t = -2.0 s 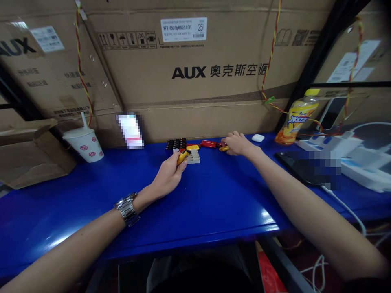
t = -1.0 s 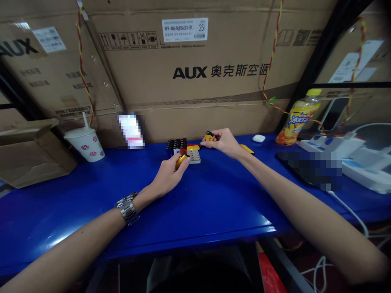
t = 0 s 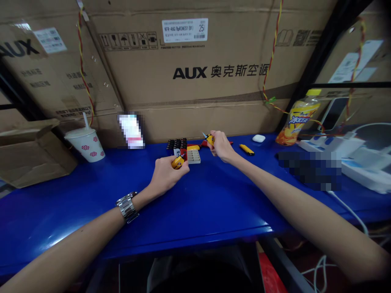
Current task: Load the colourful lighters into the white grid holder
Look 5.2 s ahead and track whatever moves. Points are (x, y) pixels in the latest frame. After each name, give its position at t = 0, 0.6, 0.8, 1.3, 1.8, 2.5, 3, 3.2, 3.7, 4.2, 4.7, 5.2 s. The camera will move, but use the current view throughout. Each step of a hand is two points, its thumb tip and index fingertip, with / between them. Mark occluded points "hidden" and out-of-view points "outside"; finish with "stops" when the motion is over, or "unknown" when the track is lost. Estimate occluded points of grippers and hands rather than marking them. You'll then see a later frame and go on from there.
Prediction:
yellow lighter: (178, 163) (176, 160) (177, 161) (178, 161) (178, 161) (197, 143) (190, 148) stops
yellow lighter: (204, 141) (202, 139) (196, 142) (191, 145) (190, 146) (189, 145) hidden hidden hidden hidden hidden hidden
yellow lighter: (193, 147) (193, 147) (193, 147) (193, 147) (193, 147) (193, 147) (193, 147) (193, 147) (197, 147) (187, 158) (182, 155) (181, 157)
yellow lighter: (247, 150) (247, 150) (247, 150) (247, 150) (247, 150) (247, 150) (247, 150) (247, 150) (247, 150) (247, 150) (244, 148) (211, 137)
left hand: (187, 162)/(178, 171) (184, 161)/(176, 167) (184, 161)/(176, 168) (184, 161)/(176, 168) (185, 161)/(178, 168) (186, 163)/(182, 162) (187, 164)/(183, 162) (186, 164)/(183, 162) (186, 164)/(184, 162) (191, 161)/(189, 156) (185, 160)/(185, 158) (186, 159)/(185, 158)

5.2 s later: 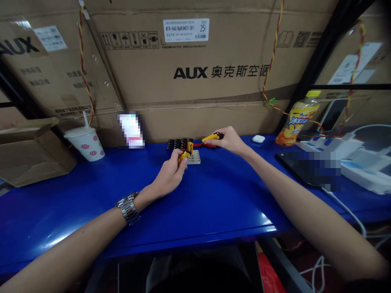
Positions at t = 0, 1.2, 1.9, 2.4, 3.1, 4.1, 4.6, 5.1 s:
yellow lighter: (183, 157) (177, 162) (177, 159) (178, 160) (185, 153) (192, 151) stops
yellow lighter: (212, 138) (208, 141) (200, 147) (192, 149) hidden hidden hidden hidden
left hand: (187, 159)/(186, 158) (186, 159)/(176, 165) (184, 160)/(175, 163) (183, 161)/(177, 162) (187, 163)/(183, 154) (164, 153)/(161, 144) (166, 160)/(168, 147) (168, 163)/(175, 153)
right hand: (206, 140)/(209, 141) (210, 130)/(210, 142) (196, 140)/(199, 143) (192, 146)/(195, 151) (190, 144)/(194, 150) (198, 156)/(195, 142) (195, 139)/(196, 136) (201, 166)/(195, 144)

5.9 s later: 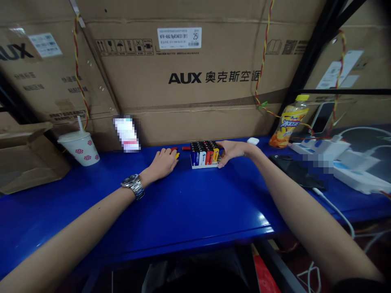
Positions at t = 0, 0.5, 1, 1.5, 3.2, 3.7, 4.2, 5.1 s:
white grid lighter holder: (205, 158) (188, 155) (181, 156) stops
yellow lighter: (177, 155) (161, 156) (163, 163) (163, 162) (187, 153) stops
red lighter: (186, 149) (186, 149) hidden hidden hidden hidden hidden (169, 176)
red lighter: (220, 147) (220, 147) (220, 147) (220, 147) (220, 147) (219, 146) (218, 145) (219, 158)
left hand: (177, 160)/(176, 154) (160, 162)/(162, 160) (175, 159)/(163, 170) (174, 161)/(162, 167) (162, 144)/(168, 143) (164, 144)/(167, 146) (172, 152)/(171, 154) (174, 175)/(181, 169)
right hand: (220, 168)/(205, 151) (197, 163)/(193, 143) (188, 164)/(186, 140) (190, 165)/(188, 141) (193, 141)/(188, 140) (207, 142)/(208, 140) (191, 148)/(189, 145) (196, 175)/(187, 168)

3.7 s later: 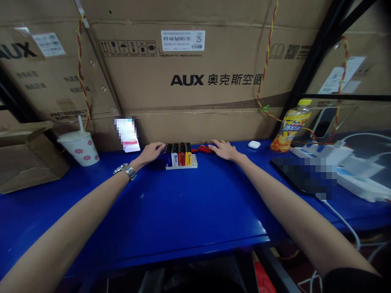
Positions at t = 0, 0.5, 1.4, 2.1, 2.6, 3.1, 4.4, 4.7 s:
red lighter: hidden hidden (169, 178) (171, 164) (173, 165) (171, 168) (167, 170) (167, 169)
red lighter: hidden hidden (193, 173) (187, 160) (196, 160) (193, 163) (207, 154) (203, 142)
red lighter: (220, 149) (219, 148) (220, 161) hidden hidden (213, 166) stops
left hand: (164, 145)/(167, 147) (172, 153)/(171, 155) (174, 178)/(181, 171) (170, 167)/(174, 164) (176, 167)/(177, 165) (178, 168)/(172, 174) (175, 170)/(166, 174) (174, 171)/(166, 174)
right hand: (208, 144)/(209, 142) (192, 150)/(189, 147) (196, 178)/(187, 170) (192, 162)/(189, 161) (188, 163)/(198, 167) (187, 168)/(190, 167) (207, 141)/(205, 158) (199, 140)/(200, 142)

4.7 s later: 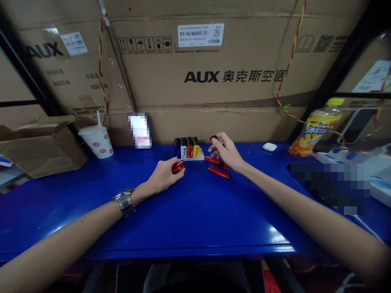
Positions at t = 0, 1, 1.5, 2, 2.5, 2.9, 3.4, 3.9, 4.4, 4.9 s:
red lighter: (178, 167) (179, 165) (184, 155) (204, 145) (203, 143) stops
red lighter: (216, 142) (201, 142) hidden hidden hidden hidden hidden hidden hidden hidden
left hand: (184, 169)/(177, 171) (181, 168)/(179, 169) (184, 168)/(183, 160) (187, 172)/(186, 165) (187, 173)/(187, 167) stops
right hand: (212, 139)/(212, 141) (204, 134)/(205, 141) (189, 148)/(191, 149) (206, 140)/(206, 139) (201, 143)/(201, 141) (205, 143)/(201, 139) (201, 143)/(201, 147) (206, 145)/(203, 141) (205, 146)/(202, 137) (215, 157)/(214, 154)

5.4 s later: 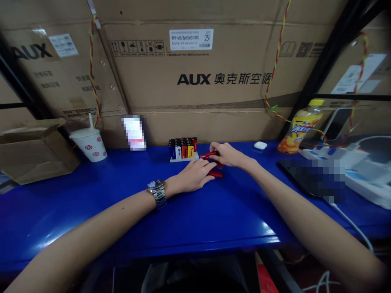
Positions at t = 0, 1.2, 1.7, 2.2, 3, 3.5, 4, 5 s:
red lighter: (208, 155) (208, 153) (211, 153) (204, 150) (196, 146) (197, 146) (196, 147) hidden
red lighter: (214, 173) (179, 161) (178, 162) (179, 161) (181, 163) (181, 163) (182, 163) (200, 147)
left hand: (214, 177)/(217, 169) (186, 153)/(184, 166) (189, 161)/(179, 170) (188, 162)/(179, 168) (189, 166)/(181, 169) (189, 166)/(182, 169) (190, 166)/(183, 169) (189, 167)/(186, 161)
right hand: (211, 155)/(210, 153) (204, 145)/(208, 159) (212, 141)/(211, 158) unknown

